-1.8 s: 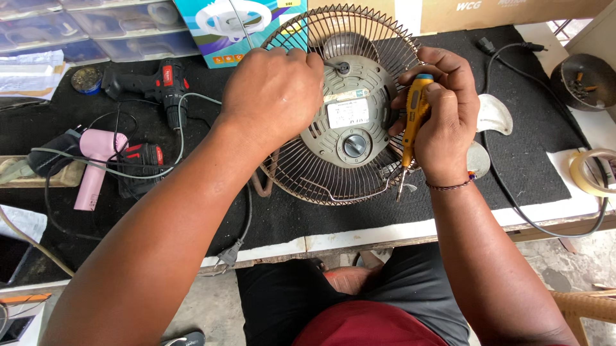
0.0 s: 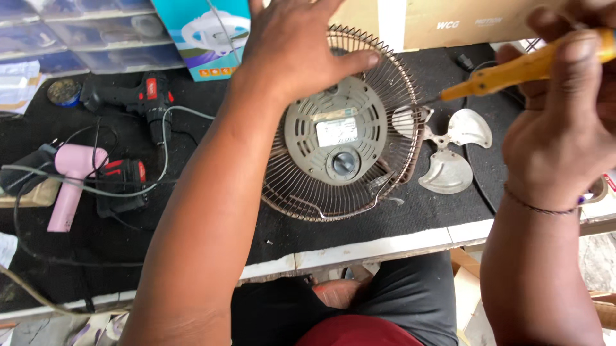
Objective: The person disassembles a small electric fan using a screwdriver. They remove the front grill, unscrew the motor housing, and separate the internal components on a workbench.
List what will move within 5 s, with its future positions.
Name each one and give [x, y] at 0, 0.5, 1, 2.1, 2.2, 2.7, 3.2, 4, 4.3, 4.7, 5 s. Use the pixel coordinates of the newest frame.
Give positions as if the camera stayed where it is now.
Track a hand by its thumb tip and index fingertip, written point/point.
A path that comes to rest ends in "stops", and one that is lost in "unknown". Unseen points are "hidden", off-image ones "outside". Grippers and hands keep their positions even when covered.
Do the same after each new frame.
yellow screwdriver with blue cap: [510, 74] [467, 40] [442, 49] [448, 59] [428, 61] [443, 66] [447, 32] [431, 46] [439, 64] [427, 43] [415, 47]
left hand: [377, 59]/outside [370, 72]/[333, 21] [368, 75]/[333, 24] [367, 72]/[338, 26] stops
right hand: [583, 44]/[596, 8] [494, 17]/[538, 0] [437, 56]/[460, 10] [470, 35]/[447, 48] [463, 39]/[440, 26] [454, 40]/[451, 41] outside [453, 27]/[440, 10] [458, 49]/outside [466, 18]/[467, 7] [418, 48]/[443, 8]

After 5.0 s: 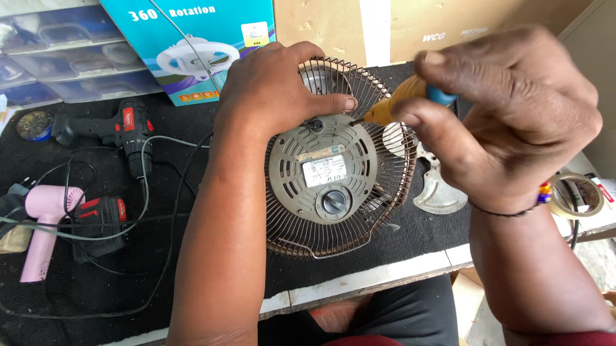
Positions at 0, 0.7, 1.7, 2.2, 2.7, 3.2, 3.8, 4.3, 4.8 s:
yellow screwdriver with blue cap: [402, 103] [426, 98] [420, 96] [416, 98] [418, 78] [415, 87] [414, 101] [428, 106] [446, 112]
left hand: [352, 106]/[320, 57] [354, 105]/[320, 56] [352, 103]/[320, 56] [352, 102]/[320, 56] [352, 103]/[319, 56] [354, 102]/[320, 56] [353, 103]/[320, 57] [390, 118]/[413, 71] [399, 141]/[391, 115]
right hand: [406, 105]/[431, 62] [476, 96]/[468, 61] [419, 76]/[444, 73] [424, 114]/[401, 83] [403, 87]/[443, 33] [395, 101]/[440, 64] [428, 105]/[404, 107] unknown

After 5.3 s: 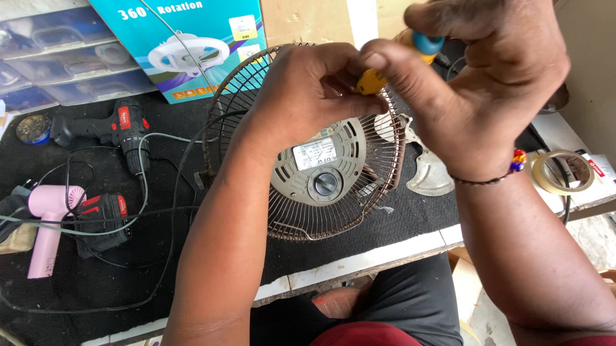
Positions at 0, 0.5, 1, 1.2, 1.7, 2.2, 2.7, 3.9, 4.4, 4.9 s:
yellow screwdriver with blue cap: [385, 69] [384, 66] [394, 66] [376, 59] [373, 59] [378, 67] [388, 56] [389, 61] [392, 56] [387, 61]
left hand: [385, 114]/[372, 84] [388, 98]/[364, 67] [395, 94]/[374, 68] [392, 96]/[390, 58] [391, 94]/[365, 65] [382, 94]/[385, 65] [397, 101]/[375, 61] [381, 93]/[387, 66] [384, 90]/[382, 57] [385, 91]/[372, 66]
right hand: [367, 44]/[421, 33] [393, 82]/[390, 25] [391, 62]/[398, 19] [394, 46]/[401, 5] [387, 42]/[397, 29] [383, 38]/[391, 21] [398, 47]/[411, 12] [410, 59]/[396, 19] [412, 50]/[405, 18] [392, 67]/[392, 18]

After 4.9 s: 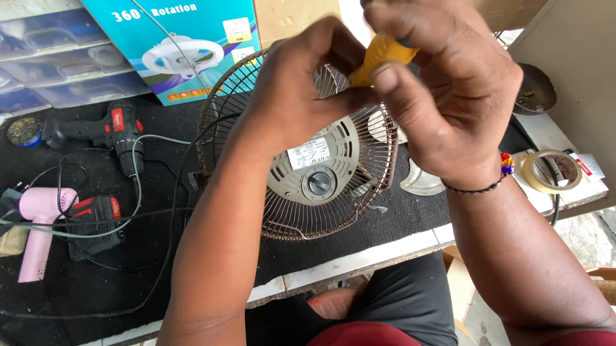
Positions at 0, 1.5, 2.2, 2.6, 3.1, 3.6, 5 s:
yellow screwdriver with blue cap: [378, 60] [375, 56] [371, 65] [367, 60] [400, 57] [401, 131] [385, 152]
left hand: [378, 90]/[365, 65] [365, 86]/[380, 56] [362, 95]/[378, 48] [376, 97]/[363, 47] [326, 100]/[336, 105] [327, 98]/[330, 100] [327, 97]/[322, 110]
right hand: [383, 65]/[383, 18] [383, 46]/[384, 21] [380, 56]/[383, 31] [380, 61]/[388, 28] [426, 45]/[440, 14] [423, 89]/[428, 56] [405, 115]/[401, 97]

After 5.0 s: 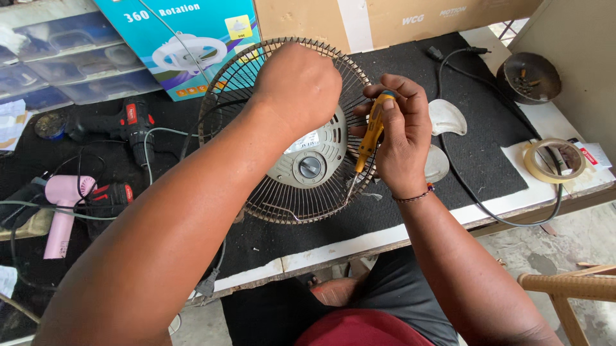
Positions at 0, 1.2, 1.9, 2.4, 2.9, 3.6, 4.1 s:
yellow screwdriver with blue cap: [372, 136] [370, 139] [401, 131] [387, 136] [400, 160] [387, 160] [375, 163]
left hand: [319, 87]/[315, 100] [250, 235]/[251, 233] [320, 128]/[304, 79] [332, 118]/[314, 62] [328, 112]/[295, 41] [332, 113]/[295, 35] [330, 113]/[296, 35]
right hand: [389, 100]/[386, 83] [388, 104]/[390, 84] [427, 114]/[450, 92] [404, 128]/[431, 107] [378, 176]/[405, 147] [377, 162]/[407, 174] [382, 174]/[402, 168]

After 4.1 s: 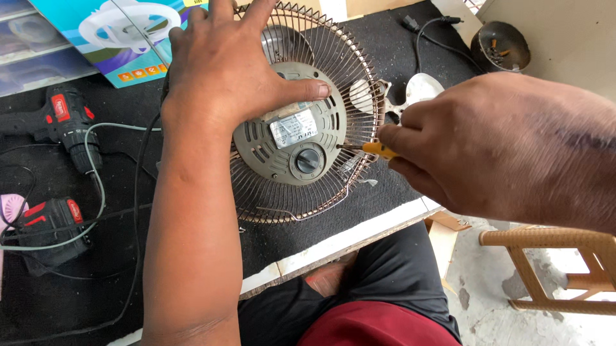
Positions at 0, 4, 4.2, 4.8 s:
yellow screwdriver with blue cap: [387, 150] [436, 147] [422, 140] [420, 139]
left hand: [325, 94]/outside [345, 57]/outside [347, 56]/[299, 3] [348, 57]/[300, 4]
right hand: [397, 162]/[418, 153] [459, 157]/[431, 139] [498, 146]/[486, 120] [465, 157]/[447, 123]

